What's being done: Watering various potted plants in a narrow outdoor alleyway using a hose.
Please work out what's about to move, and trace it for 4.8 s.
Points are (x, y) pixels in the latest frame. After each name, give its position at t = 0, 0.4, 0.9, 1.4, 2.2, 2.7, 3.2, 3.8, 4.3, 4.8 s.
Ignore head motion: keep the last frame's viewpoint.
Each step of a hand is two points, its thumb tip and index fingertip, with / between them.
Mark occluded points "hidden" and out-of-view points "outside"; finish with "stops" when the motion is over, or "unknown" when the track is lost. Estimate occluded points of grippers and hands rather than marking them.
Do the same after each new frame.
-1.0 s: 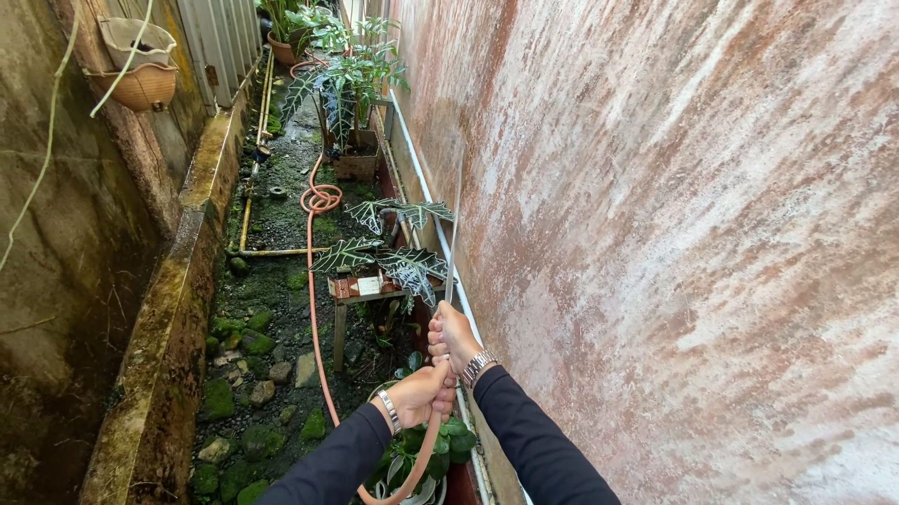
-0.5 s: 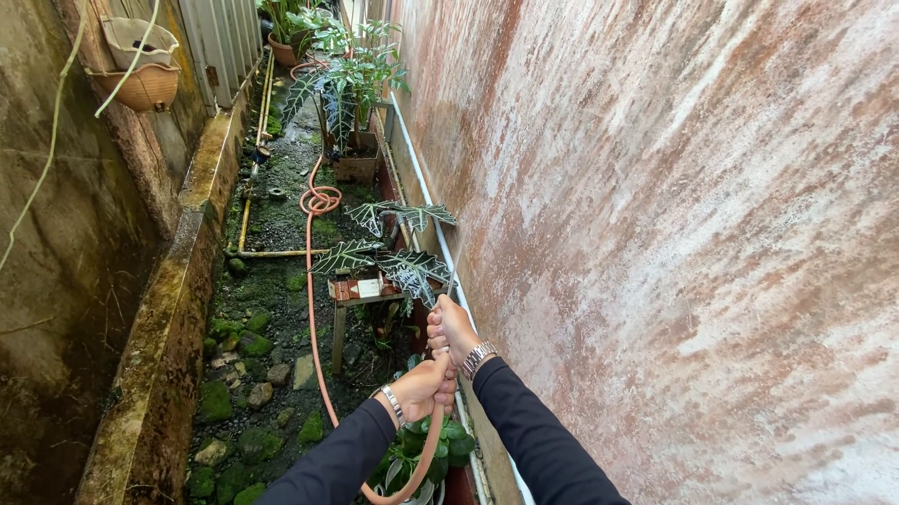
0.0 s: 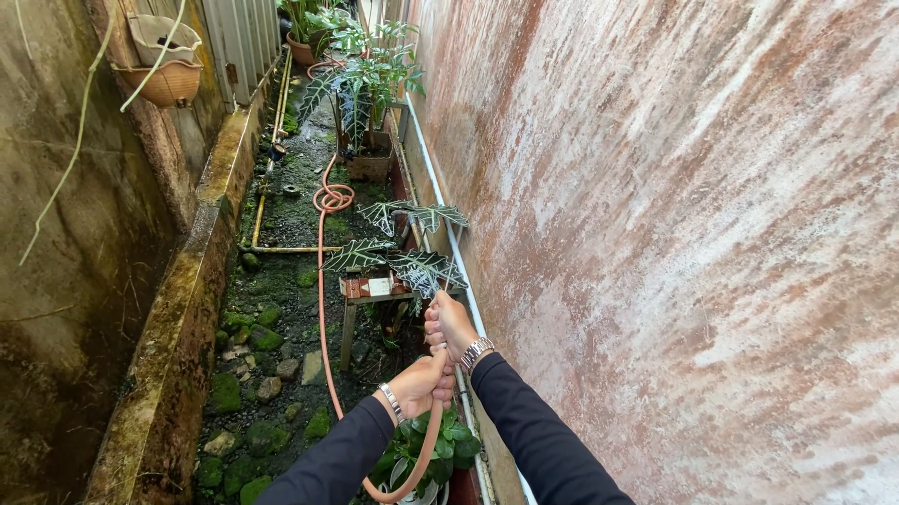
orange garden hose: (434, 421) (431, 419) (433, 418) (434, 419) (430, 412) (404, 417) (407, 431) (311, 477) (300, 458) (339, 437)
left hand: (449, 350)/(448, 372) (443, 346)/(444, 367) (446, 347)/(447, 368) (449, 348)/(447, 369) (444, 341)/(441, 360) (410, 342)/(411, 363) (413, 359)/(413, 380) (286, 407)/(291, 427) (274, 388)/(280, 407) (329, 364)/(336, 384)
right hand: (431, 300)/(438, 314) (426, 297)/(431, 310) (429, 296)/(434, 309) (431, 295)/(437, 310) (423, 289)/(427, 302) (383, 285)/(386, 305) (387, 310)/(391, 323) (227, 382)/(239, 397) (215, 362)/(229, 378) (283, 327)/(290, 346)

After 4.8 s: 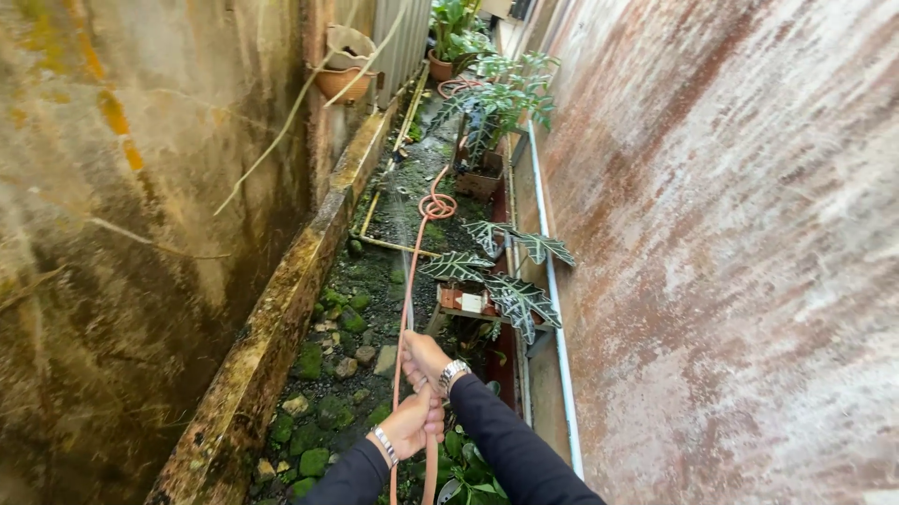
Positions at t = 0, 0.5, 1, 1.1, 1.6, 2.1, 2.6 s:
orange garden hose: (431, 457) (451, 440) (437, 487) (439, 476) (483, 447) (531, 455) (541, 465)
left hand: (433, 381)/(436, 403) (456, 368)/(457, 389) (437, 414)/(443, 435) (440, 402)/(445, 422) (496, 371)/(494, 392) (549, 376)/(545, 398) (559, 384)/(556, 407)
right hand: (403, 333)/(406, 354) (429, 319)/(433, 336) (414, 363)/(415, 386) (418, 351)/(419, 372) (476, 313)/(479, 327) (534, 313)/(537, 332) (542, 320)/(545, 338)

